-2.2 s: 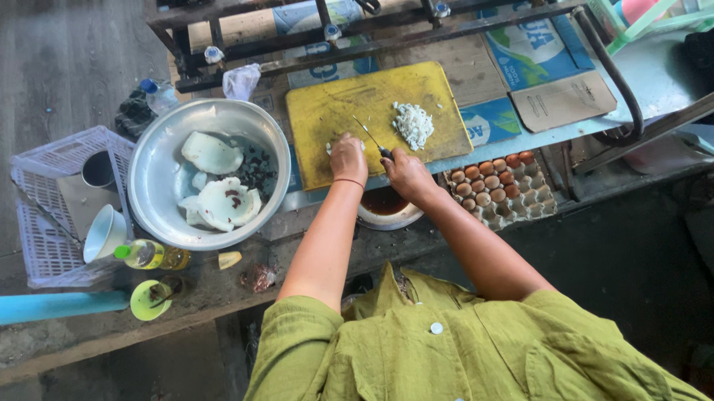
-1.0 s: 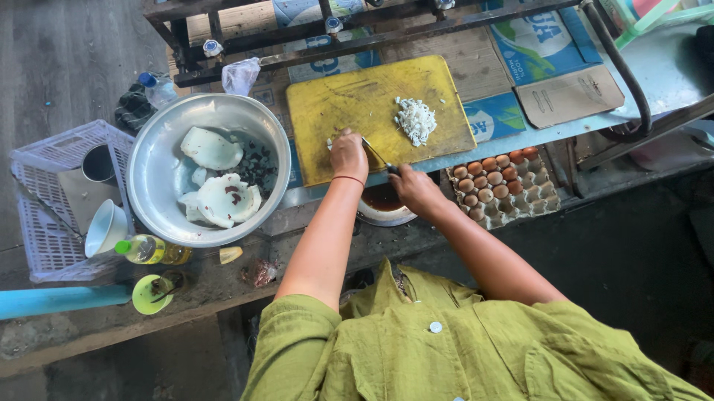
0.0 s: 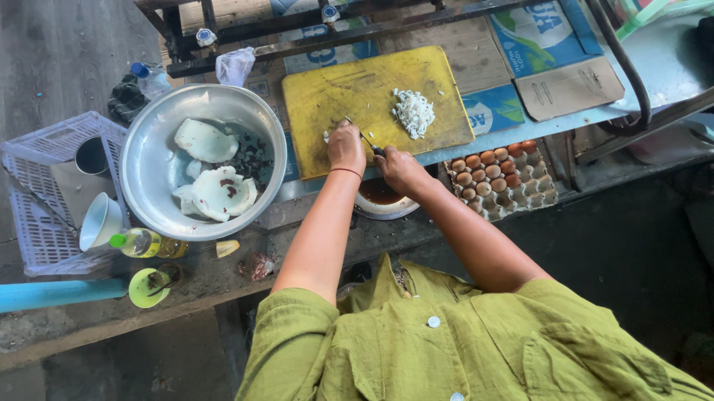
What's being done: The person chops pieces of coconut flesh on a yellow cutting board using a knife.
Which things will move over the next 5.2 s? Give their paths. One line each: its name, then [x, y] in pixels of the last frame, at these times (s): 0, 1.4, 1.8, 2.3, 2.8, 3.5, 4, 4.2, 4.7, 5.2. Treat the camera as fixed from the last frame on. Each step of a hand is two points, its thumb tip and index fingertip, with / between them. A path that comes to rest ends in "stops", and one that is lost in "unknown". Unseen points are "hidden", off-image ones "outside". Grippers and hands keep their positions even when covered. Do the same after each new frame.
black-handled knife: [367, 140] [368, 144] [376, 153] [370, 142] [364, 140] [388, 150] [366, 141] [366, 141] [379, 155] [368, 145]
right hand: [377, 158]/[388, 160] [376, 158]/[386, 160] [387, 172]/[398, 175] [382, 161]/[393, 162] [374, 158]/[385, 160] [399, 169]/[409, 170] [376, 160]/[388, 162] [374, 161]/[387, 163] [393, 177]/[404, 180] [375, 160]/[387, 162]

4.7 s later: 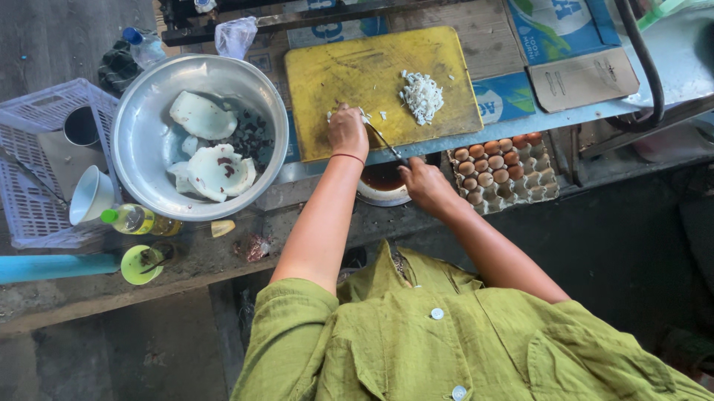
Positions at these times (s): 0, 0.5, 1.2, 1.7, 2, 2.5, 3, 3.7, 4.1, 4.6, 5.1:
black-handled knife: [387, 144] [376, 132] [379, 140] [383, 133] [371, 129] [372, 135] [387, 136] [373, 137] [391, 142] [373, 133] [376, 145]
right hand: [402, 167]/[411, 170] [384, 149]/[396, 151] [388, 159]/[399, 162] [393, 152]/[403, 153] [380, 148]/[392, 151] [381, 154]/[391, 157] [396, 158]/[406, 160] [381, 156]/[392, 159] [403, 163]/[412, 167] [381, 149]/[393, 152] [387, 166]/[398, 167]

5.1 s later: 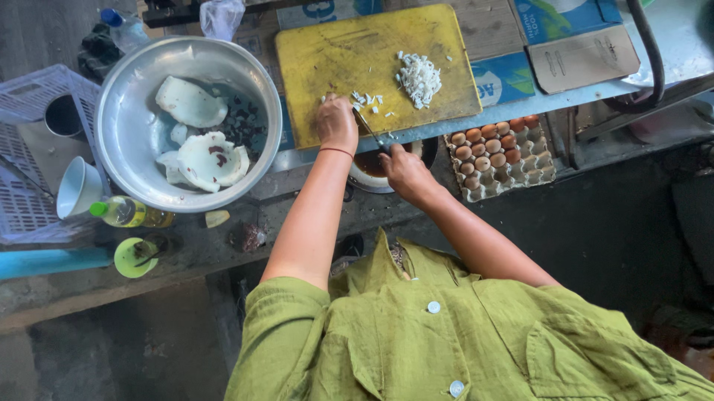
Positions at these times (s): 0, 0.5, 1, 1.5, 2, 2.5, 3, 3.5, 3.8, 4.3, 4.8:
black-handled knife: [371, 134] [379, 125] [368, 127] [380, 134] [364, 121] [375, 138] [355, 132] [395, 125] [403, 117] [387, 119] [380, 131]
small chunk of coconut flesh: [324, 98] hidden hidden hidden hidden hidden [325, 108] [333, 116] [353, 113] stops
left hand: [345, 108]/[350, 109] [345, 108]/[349, 108] [346, 109]/[348, 110] [345, 109]/[346, 110] [343, 111]/[346, 110] [345, 110]/[346, 112] [317, 112]/[315, 100] [332, 119]/[332, 112] [351, 114]/[355, 112] [353, 113]/[356, 107] [355, 118]/[355, 115]
right hand: [382, 155]/[393, 156] [388, 144]/[397, 146] [376, 144]/[387, 146] [393, 157]/[404, 159] [374, 141]/[386, 144] [389, 161]/[400, 163] [371, 153]/[380, 157] [411, 146]/[418, 151] [416, 142]/[422, 145] [404, 145]/[412, 144] [395, 153]/[405, 154]

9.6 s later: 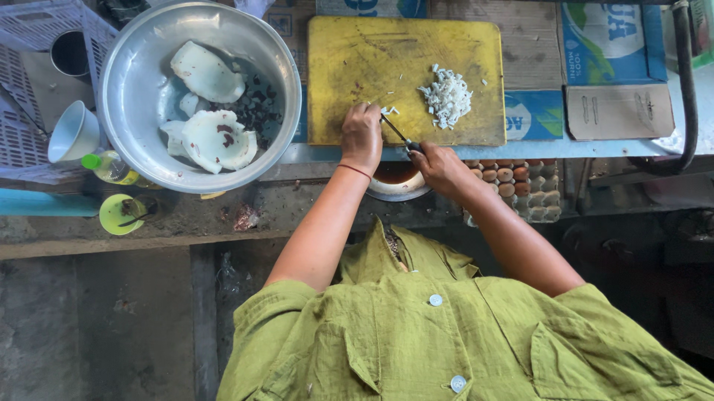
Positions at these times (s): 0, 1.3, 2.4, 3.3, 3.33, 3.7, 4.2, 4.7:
black-handled knife: [398, 134] [399, 132] [395, 129] [388, 126] [393, 125] [439, 110] [471, 117] [481, 144]
left hand: [374, 118]/[378, 116] [374, 119]/[377, 119] [372, 116]/[374, 118] [357, 110]/[352, 106] [357, 111]/[352, 106] [370, 115]/[367, 100] [429, 129]/[471, 109] [417, 113]/[443, 81]
right hand: [412, 153]/[422, 157] [411, 148]/[421, 153] [409, 148]/[420, 153] [405, 150]/[407, 157] [410, 149]/[412, 156] [450, 136]/[455, 143] [481, 145]/[491, 137] [486, 162]/[494, 152]

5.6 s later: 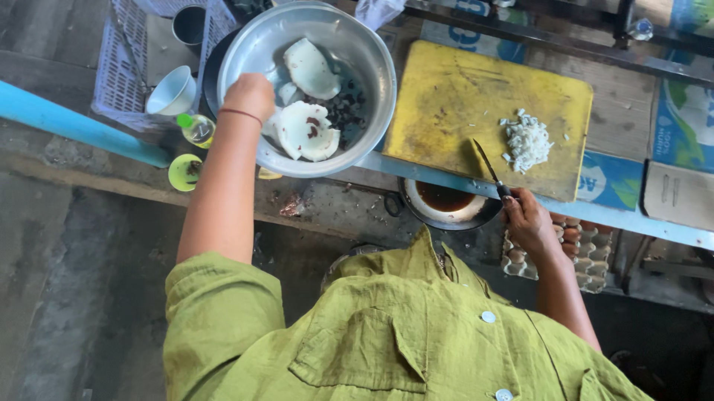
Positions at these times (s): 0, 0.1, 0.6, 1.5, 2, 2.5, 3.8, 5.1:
black-handled knife: [489, 166] [487, 165] [486, 169] [488, 164] [478, 173] [473, 165] [467, 170] [471, 162]
curved piece of coconut flesh: [271, 124] [274, 121] [281, 89] [464, 142] [462, 138] [454, 144] [441, 138] [446, 131]
left hand: [267, 99]/[267, 93] [273, 116]/[281, 95] [275, 101]/[275, 78] [438, 145]/[452, 140] [473, 169]/[450, 133] [448, 137]/[462, 116] [302, 100]/[299, 76] [441, 155]/[448, 134]
right hand: [508, 200]/[506, 197] [505, 198]/[505, 194] [504, 200]/[505, 197] [495, 192]/[499, 188] [486, 195]/[489, 191] [480, 197]/[479, 196] [476, 200]/[473, 197] [482, 193]/[488, 193]

